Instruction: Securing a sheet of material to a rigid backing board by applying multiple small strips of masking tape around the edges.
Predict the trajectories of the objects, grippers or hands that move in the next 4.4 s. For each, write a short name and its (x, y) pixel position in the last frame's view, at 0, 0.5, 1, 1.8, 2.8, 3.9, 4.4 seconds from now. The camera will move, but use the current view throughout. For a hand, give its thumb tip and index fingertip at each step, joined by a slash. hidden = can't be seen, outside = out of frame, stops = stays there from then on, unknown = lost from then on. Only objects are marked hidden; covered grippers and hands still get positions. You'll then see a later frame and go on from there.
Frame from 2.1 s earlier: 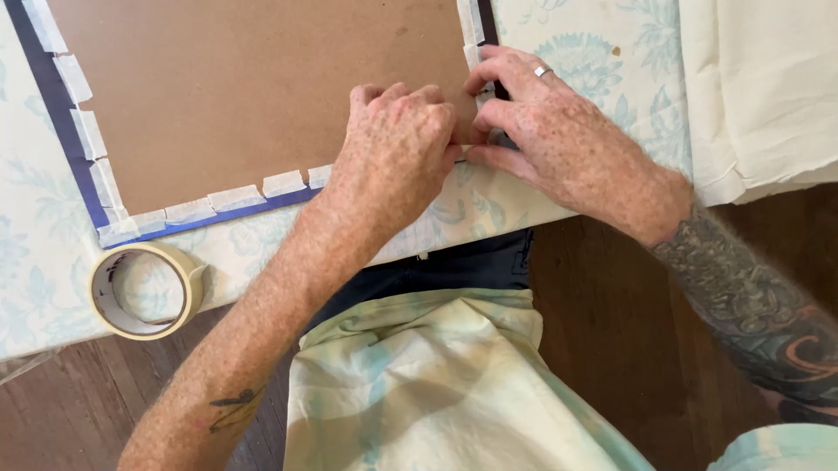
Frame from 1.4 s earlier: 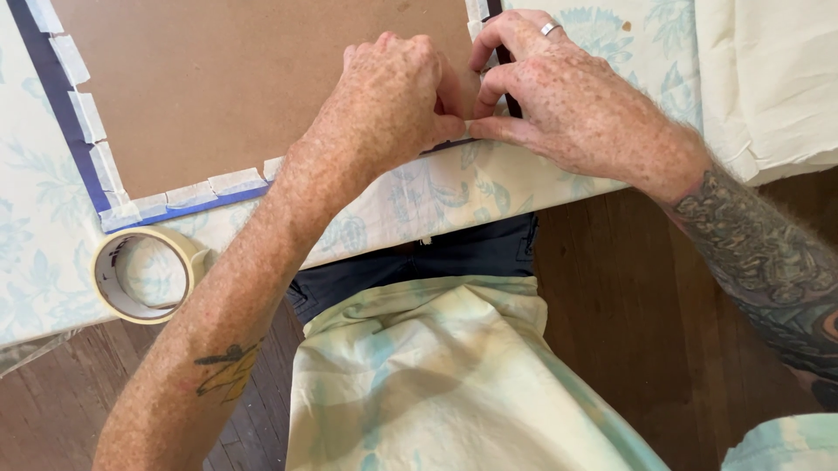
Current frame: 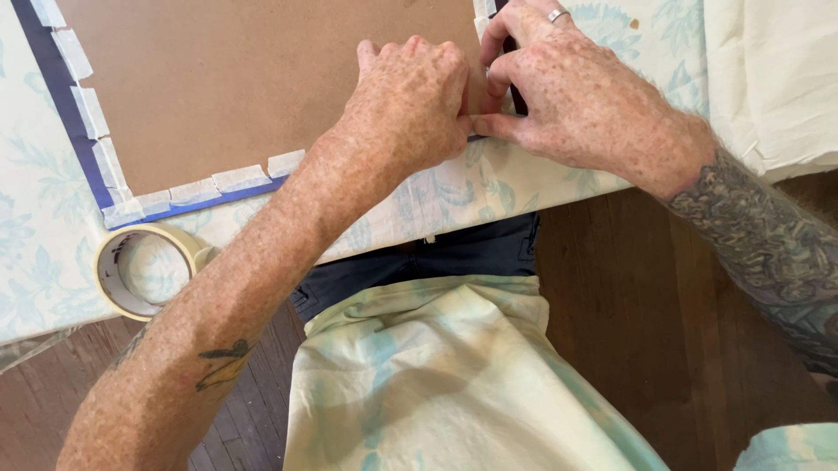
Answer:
small strip of masking tape: (471, 127) (475, 126) (476, 125) (486, 119) hidden (466, 126) hidden
left hand: (459, 124)/(468, 132) (467, 121)/(457, 119) (463, 134)/(430, 80) (482, 199)/(461, 114) (524, 201)/(498, 97) (483, 216)/(445, 140) (445, 241)/(421, 217)
right hand: (471, 129)/(502, 124) (474, 133)/(513, 123) (486, 133)/(513, 92) (515, 151)/(486, 107) (572, 109)/(540, 89) (475, 118)/(494, 121) (415, 148)/(431, 143)

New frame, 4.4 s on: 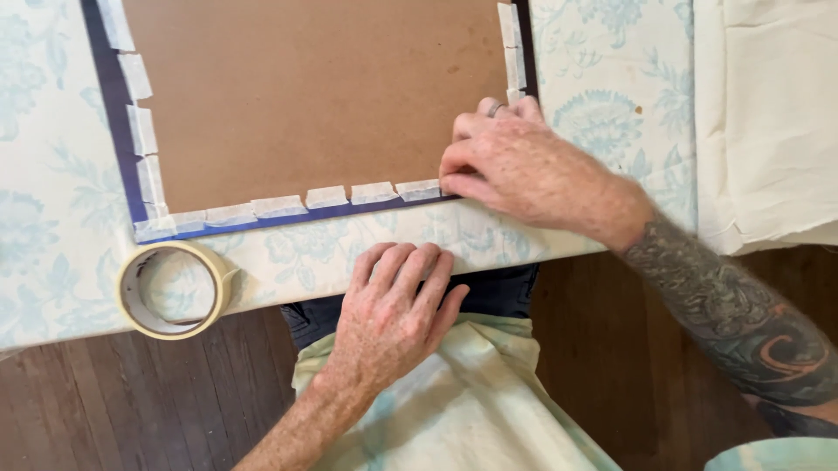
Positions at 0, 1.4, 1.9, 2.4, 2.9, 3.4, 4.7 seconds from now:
roll of masking tape: (173, 289) (173, 289) (207, 323) (224, 310) (243, 289) (275, 276) (467, 221)
small strip of masking tape: hidden hidden hidden hidden (328, 281) (350, 261) (539, 224)
left hand: (467, 282)/(448, 257) (274, 312)/(244, 286) (264, 346)/(239, 309) (282, 334)/(265, 296) (305, 306)/(302, 265) (330, 287)/(334, 277) (509, 257)/(516, 204)
right hand: (440, 193)/(453, 190) (396, 181)/(415, 193) (263, 339)/(238, 276) (281, 301)/(275, 280) (357, 267)/(382, 263) (340, 277)/(340, 254) (552, 222)/(573, 191)

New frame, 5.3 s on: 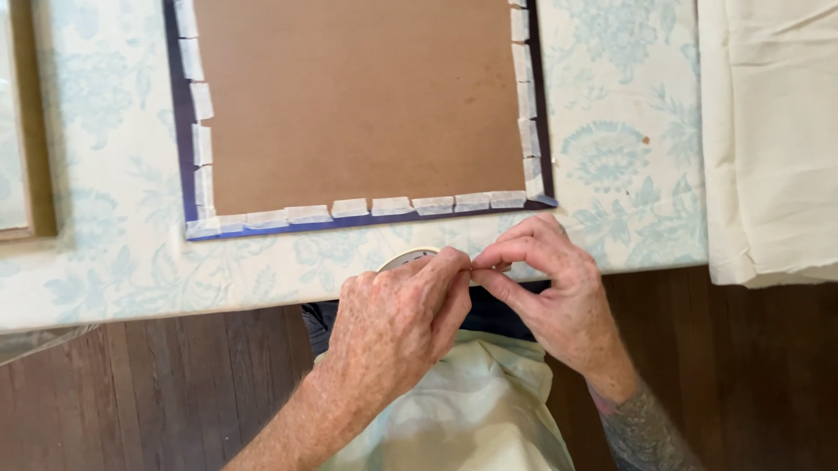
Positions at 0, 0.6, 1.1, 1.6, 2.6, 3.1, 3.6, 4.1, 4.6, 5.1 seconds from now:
roll of masking tape: (414, 260) (100, 267) (120, 266) stops
small strip of masking tape: (477, 268) (454, 323) (559, 260) (579, 241) (597, 165) (573, 220) (540, 224) (543, 212) (542, 213) (536, 211)
left hand: (461, 273)/(452, 286) (155, 260)/(137, 240) (264, 241)/(226, 216) (532, 205)/(534, 202) (547, 203)/(534, 205) (538, 195)/(532, 196) (528, 227)/(537, 215) (522, 212)/(535, 202) (521, 220)/(535, 203) (502, 217)/(533, 197)
right hand: (473, 271)/(477, 263) (455, 338)/(461, 320) (553, 278)/(566, 245) (587, 242)/(591, 241) (563, 215)/(621, 157) (576, 225)/(583, 218) (546, 229)/(564, 215) (559, 215)/(571, 196) (547, 218)/(558, 213) (546, 211)/(558, 210)

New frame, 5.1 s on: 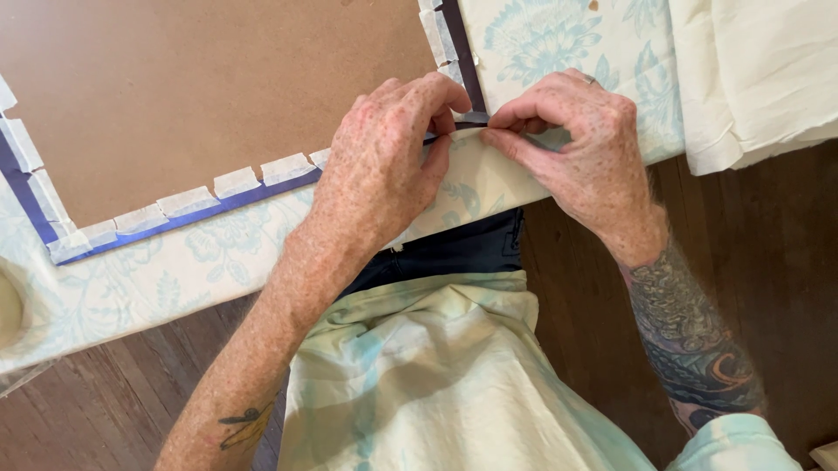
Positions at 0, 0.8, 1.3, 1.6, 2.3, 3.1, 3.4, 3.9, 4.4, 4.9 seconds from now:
left hand: (430, 149)/(460, 116) (458, 136)/(460, 115) (459, 124)/(459, 115) (457, 124)/(463, 111) (432, 132)/(452, 106) (440, 141)/(454, 108) (459, 137)/(445, 128) (461, 130)/(449, 119) (463, 134)/(456, 120) (447, 128)/(460, 127)
right hand: (482, 129)/(495, 125) (480, 124)/(497, 123) (492, 132)/(509, 115) (502, 160)/(508, 140) (482, 151)/(489, 127) (467, 152)/(468, 135) (486, 138)/(498, 108) (476, 122)/(482, 93) (515, 112)/(493, 101) (505, 109)/(488, 97)

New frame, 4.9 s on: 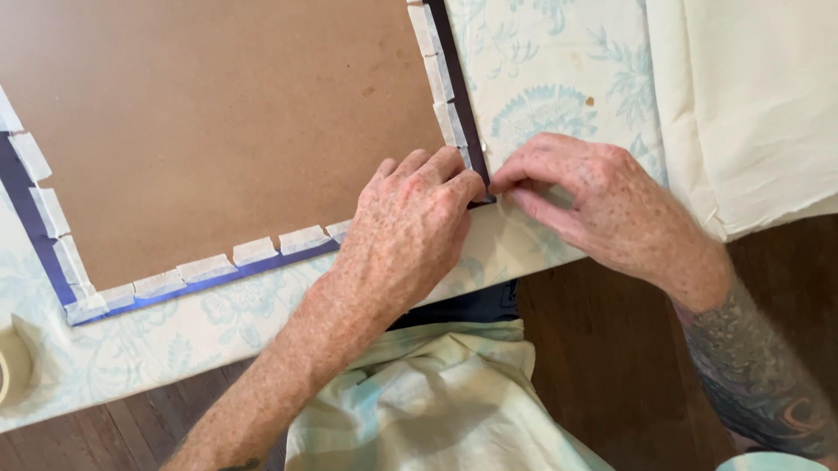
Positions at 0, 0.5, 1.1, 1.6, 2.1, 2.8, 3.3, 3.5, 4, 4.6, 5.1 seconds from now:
left hand: (452, 205)/(464, 204) (466, 192)/(460, 212) (463, 194)/(459, 208) (463, 197)/(455, 204) (454, 196)/(450, 203) (474, 200)/(468, 203) (475, 189)/(462, 198) (480, 183)/(458, 196) (475, 189)/(461, 197) (461, 193)/(463, 196) (454, 193)/(462, 197)
right hand: (508, 198)/(492, 187) (512, 198)/(502, 187) (501, 209)/(491, 194) (491, 208)/(496, 201) (486, 209)/(508, 198) (487, 201)/(508, 203) (489, 204)/(504, 200) (511, 190)/(496, 173) (502, 197)/(490, 189) (498, 222)/(501, 196) (485, 210)/(488, 195)

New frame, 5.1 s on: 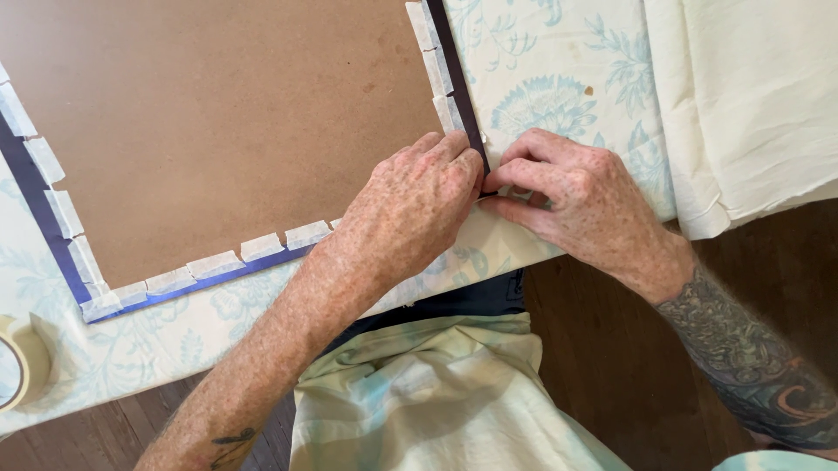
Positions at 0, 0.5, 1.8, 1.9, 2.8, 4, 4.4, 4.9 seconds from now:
small strip of masking tape: (486, 198) (481, 197) (490, 190) (491, 189) (482, 190) (476, 182) stops
left hand: (456, 185)/(464, 188) (454, 185)/(462, 189) (473, 191)/(467, 177) (469, 190)/(470, 175) (466, 182)/(460, 187) (452, 169)/(451, 169) (467, 169)/(452, 164) (464, 165)/(449, 167)
right hand: (486, 199)/(488, 185) (483, 195)/(493, 189) (494, 192)/(498, 183) (494, 194)/(498, 180) (492, 199)/(494, 187) (479, 183)/(492, 177) stops

